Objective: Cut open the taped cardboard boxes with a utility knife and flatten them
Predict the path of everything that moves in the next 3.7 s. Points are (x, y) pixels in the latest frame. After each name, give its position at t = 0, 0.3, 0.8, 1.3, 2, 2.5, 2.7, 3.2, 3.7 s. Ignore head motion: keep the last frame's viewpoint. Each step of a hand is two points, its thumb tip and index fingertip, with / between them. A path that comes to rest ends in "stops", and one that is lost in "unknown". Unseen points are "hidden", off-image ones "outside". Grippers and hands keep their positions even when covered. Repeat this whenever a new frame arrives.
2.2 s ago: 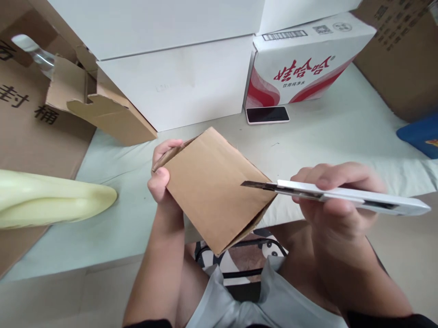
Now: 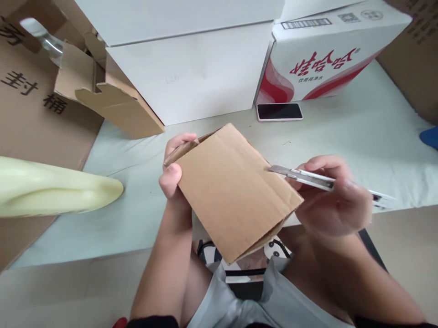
small taped brown cardboard box: (234, 191) (233, 191) (232, 194) (237, 190) (204, 184) (192, 163) (214, 158) (216, 159) (217, 161)
white utility knife: (330, 184) (382, 194) (375, 234) (351, 203) (333, 195) (278, 179) (289, 170) stops
left hand: (172, 162)/(193, 140) (174, 159)/(195, 139) (169, 158)/(193, 139) (176, 158)/(196, 138) (144, 153)/(169, 137) unknown
right hand: (334, 180)/(308, 173) (369, 181)/(354, 175) (319, 227)/(310, 203) (321, 191)/(299, 183) (302, 169)/(308, 172) (256, 168)/(266, 167) (267, 159)/(277, 161) (268, 159)/(280, 159) (269, 159)/(281, 159)

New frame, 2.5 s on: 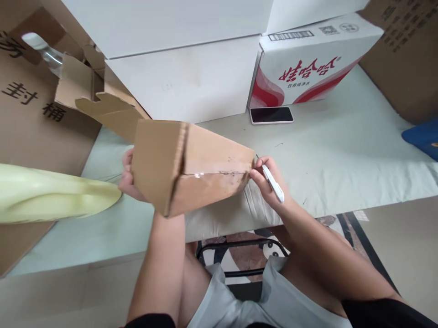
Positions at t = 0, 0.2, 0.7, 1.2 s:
small taped brown cardboard box: (188, 166) (209, 160) (211, 162) (212, 163)
white utility knife: (270, 179) (280, 170) stops
right hand: (249, 168)/(259, 168) (260, 160)/(269, 161) (260, 160)/(272, 160) (261, 160)/(273, 159)

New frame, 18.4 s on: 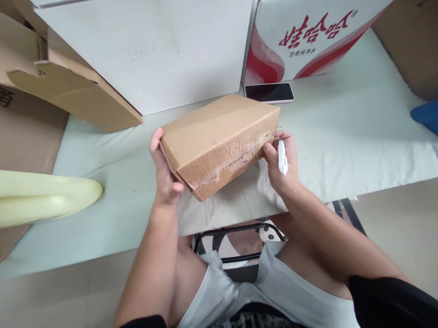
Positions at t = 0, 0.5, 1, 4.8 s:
white utility knife: (282, 155) (282, 153) (294, 191) (296, 176)
right hand: (264, 144)/(272, 140) (264, 142)/(272, 139) (266, 186)/(257, 179) (261, 163)/(261, 159)

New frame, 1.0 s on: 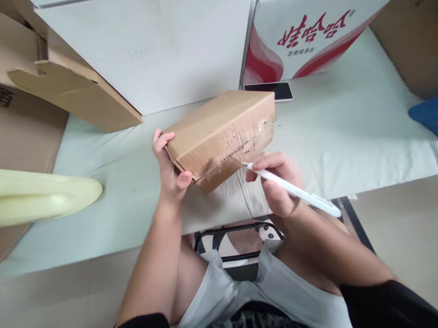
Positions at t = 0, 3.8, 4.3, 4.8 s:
white utility knife: (292, 189) (294, 174) (279, 191) (275, 190)
right hand: (265, 183)/(256, 177) (260, 161)/(260, 158) (241, 191)/(244, 186) (238, 188)/(241, 184)

